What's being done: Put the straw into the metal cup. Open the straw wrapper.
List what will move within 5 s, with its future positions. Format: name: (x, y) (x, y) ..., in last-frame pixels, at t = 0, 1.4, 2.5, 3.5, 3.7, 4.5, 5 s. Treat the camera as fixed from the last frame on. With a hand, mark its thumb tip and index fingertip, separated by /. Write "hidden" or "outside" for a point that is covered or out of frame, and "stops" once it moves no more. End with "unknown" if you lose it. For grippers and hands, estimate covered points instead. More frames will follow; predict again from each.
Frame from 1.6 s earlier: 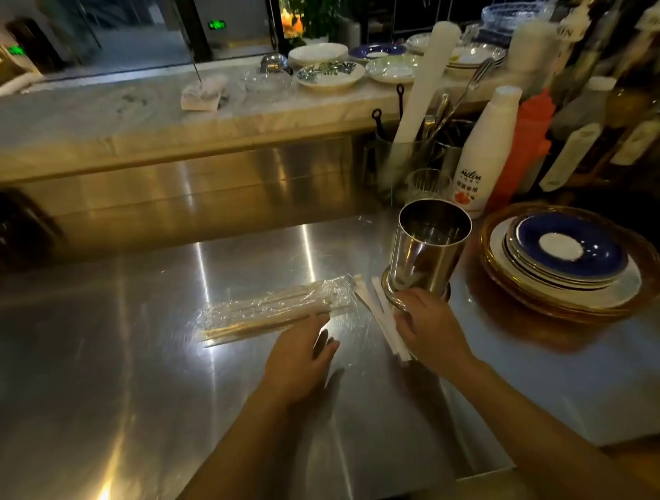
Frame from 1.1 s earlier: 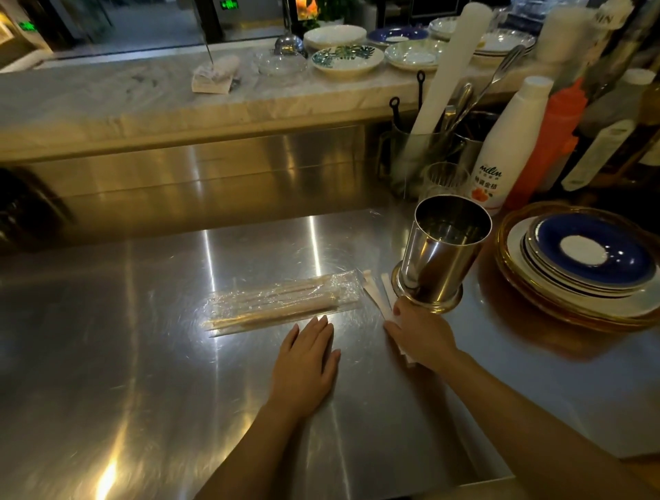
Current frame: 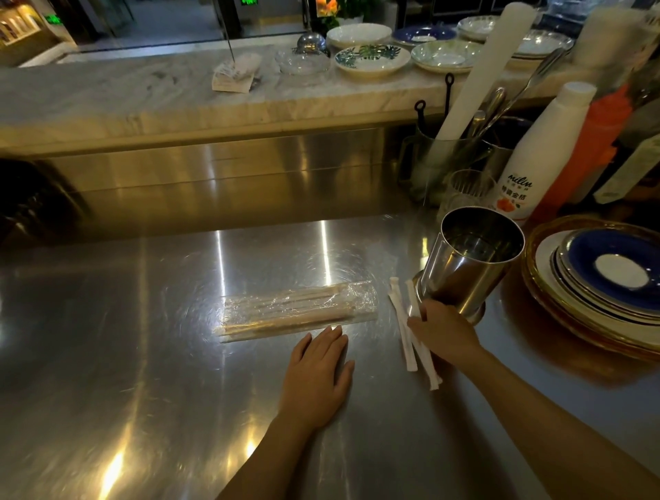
a few paper-wrapped straws: (412, 332) (526, 151) (452, 233) (458, 230) stops
bundle of paper-wrapped straws: (292, 311) (292, 311) (292, 311) (300, 312) (301, 315) (314, 341) (310, 352)
clear plastic wrapper: (299, 308) (299, 308) (299, 308) (303, 310) (303, 312) (315, 335) (311, 335)
left hand: (353, 358)/(348, 333) (351, 362)/(349, 336) (351, 354)/(351, 334) (289, 315)/(283, 288) (284, 326)/(286, 306) (317, 358)/(306, 324) (317, 354)/(311, 336)
right hand: (408, 314)/(414, 324) (516, 151)/(516, 150) (428, 185)/(429, 192) (325, 312)/(317, 289) (323, 319)/(313, 292) (334, 316)/(340, 313) (339, 293)/(328, 292)

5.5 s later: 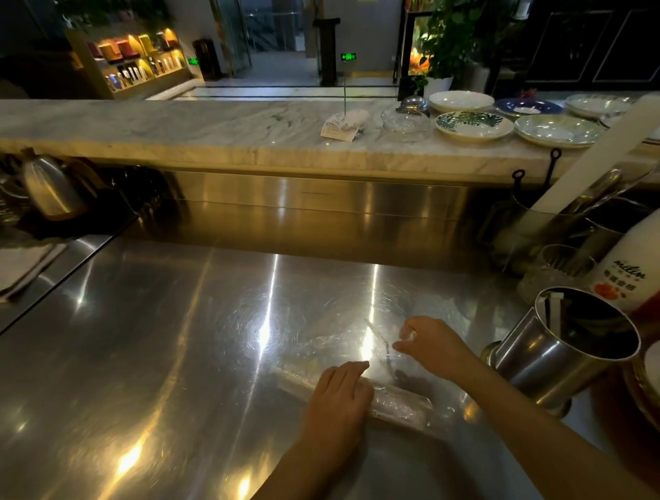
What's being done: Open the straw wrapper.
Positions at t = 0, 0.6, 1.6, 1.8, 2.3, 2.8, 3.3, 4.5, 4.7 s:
bundle of paper-wrapped straws: (375, 399) (377, 399) (373, 430) (376, 431) (375, 437) (379, 444) (373, 476) (395, 449) (390, 435)
clear plastic wrapper: (366, 366) (357, 341) (357, 351) (361, 347) (365, 337) (370, 339) (387, 349) (400, 328) (401, 350)
left hand: (360, 419)/(367, 401) (384, 416)/(388, 372) (375, 440)/(381, 399) (371, 453)/(380, 410) outside/(383, 447) (384, 459)/(390, 436) (470, 276)/(488, 213) (552, 261)/(610, 230) (507, 283)/(525, 263)
right hand: (389, 341)/(397, 337) (394, 323)/(406, 329) (414, 296)/(411, 303) (421, 298)/(417, 303) (436, 259)/(432, 271) (445, 266)/(447, 280) (439, 284)/(449, 282) (468, 288)/(468, 303) (464, 282)/(467, 293)

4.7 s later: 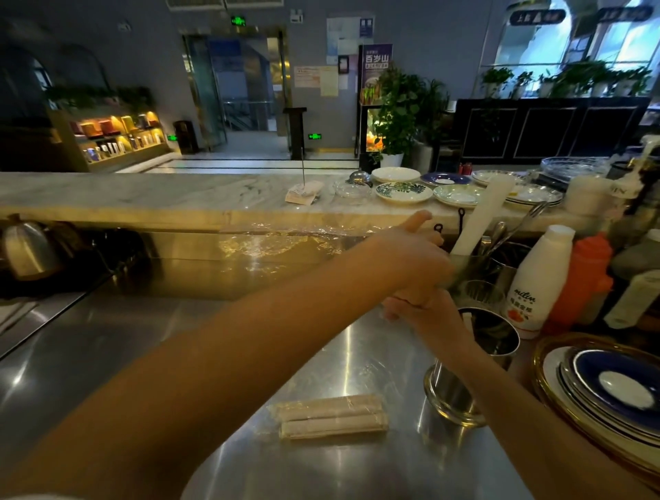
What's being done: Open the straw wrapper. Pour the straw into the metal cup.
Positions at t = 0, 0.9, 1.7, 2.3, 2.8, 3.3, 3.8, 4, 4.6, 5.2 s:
bundle of paper-wrapped straws: (331, 416) (389, 397) (384, 373) (404, 347) (391, 352) (388, 345) (376, 353) (370, 359) (343, 362) (334, 366)
clear plastic wrapper: (340, 353) (357, 320) (348, 321) (328, 311) (318, 333) (321, 333) (321, 328) (321, 330) (312, 342) (300, 337)
left hand: (409, 296)/(422, 283) (381, 228)/(379, 226) (390, 268)/(391, 271) (325, 255)/(330, 259) (291, 281)/(292, 283) (291, 291)/(292, 292) (295, 276)/(296, 277) (316, 289)/(319, 269) (342, 300)/(343, 300) (329, 297)/(330, 277)
right hand: (384, 300)/(387, 307) (412, 335)/(409, 334) (429, 350)/(424, 345) (446, 300)/(447, 301) (436, 288)/(434, 289) (431, 284)/(431, 284) (437, 284)/(436, 285) (432, 289)/(432, 288) (375, 312)/(373, 301) (360, 327)/(373, 334)

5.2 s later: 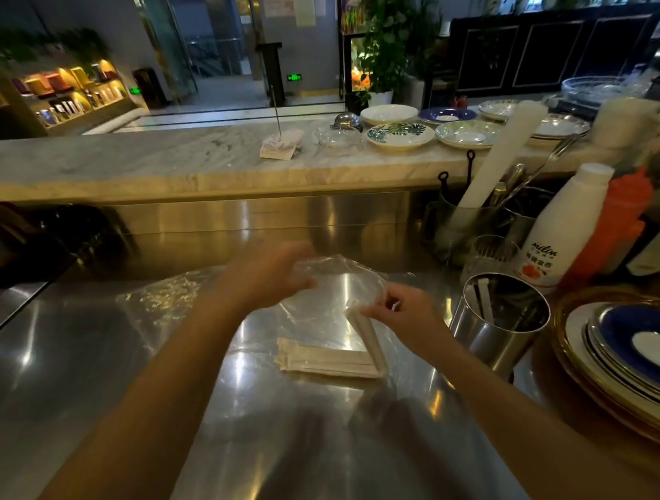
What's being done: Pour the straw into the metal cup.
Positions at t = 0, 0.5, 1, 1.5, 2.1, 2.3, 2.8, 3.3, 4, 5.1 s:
bundle of paper-wrapped straws: (332, 358) (326, 367) (346, 342) (327, 351) (329, 351) (328, 334) (385, 279) (481, 279) outside outside
clear plastic wrapper: (289, 328) (268, 344) (290, 308) (284, 324) (286, 313) (290, 286) (342, 209) (459, 172) outside outside
left hand: (319, 277)/(319, 252) (292, 283)/(289, 286) (283, 253)/(284, 256) (286, 277)/(286, 273) (296, 258)/(292, 261) (294, 230)/(293, 233) (358, 139)/(358, 142) (503, 56)/(490, 62) outside outside
right hand: (360, 308)/(375, 316) (328, 331)/(323, 338) (384, 276)/(379, 281) (377, 302)/(375, 297) (392, 301)/(388, 298) (399, 281)/(396, 280) (489, 213)/(489, 209) outside outside outside

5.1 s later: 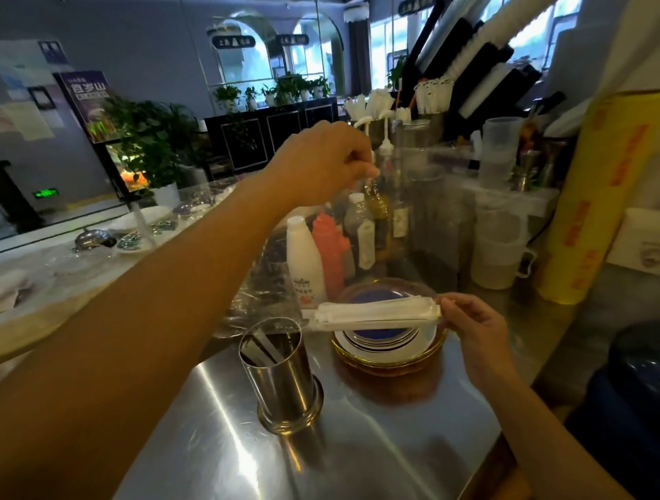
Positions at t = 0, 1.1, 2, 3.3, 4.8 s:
bundle of paper-wrapped straws: (376, 313) (392, 275) (344, 282) (284, 303) (224, 348)
clear plastic wrapper: (345, 242) (313, 225) (289, 230) (262, 232) (206, 250)
left hand: (379, 163)/(367, 169) (299, 131)/(296, 142) (271, 152)/(270, 160) (219, 161)/(217, 176) (130, 267)/(134, 271)
right hand: (441, 303)/(436, 298) (462, 218)/(460, 211) (431, 216)/(428, 212) (390, 193)/(387, 188) (290, 229)/(288, 232)

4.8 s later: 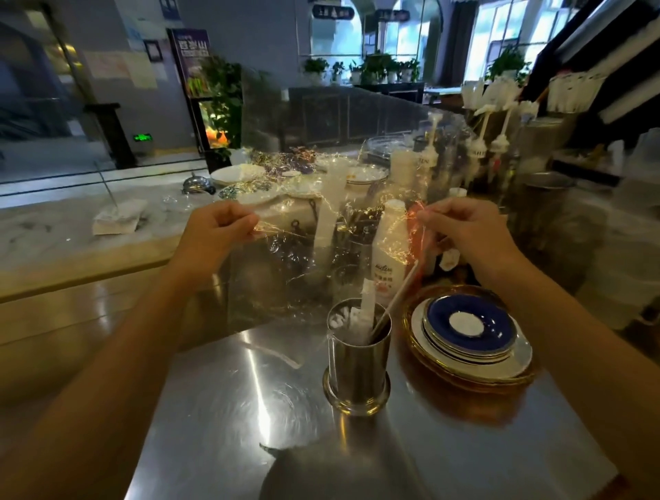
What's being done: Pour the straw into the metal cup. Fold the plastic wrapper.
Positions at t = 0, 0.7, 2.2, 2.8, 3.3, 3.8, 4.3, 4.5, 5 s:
clear plastic wrapper: (330, 216) (321, 215) (297, 246) (277, 332) (253, 420) (253, 449) (257, 457) stops
left hand: (255, 219)/(259, 223) (241, 232)/(247, 236) (214, 244)/(222, 251) (209, 357)/(215, 362) (174, 429)/(175, 432) (175, 445)/(178, 457) (174, 444)/(180, 450) (175, 445)/(180, 452) (172, 455)/(176, 458)
right hand: (420, 213)/(417, 216) (406, 208)/(403, 206) (379, 234)/(387, 228) (359, 304)/(362, 302) (346, 313)/(351, 284) (344, 329)/(341, 300) (306, 366)/(302, 365) (287, 408)/(280, 384) (295, 393)/(303, 382)

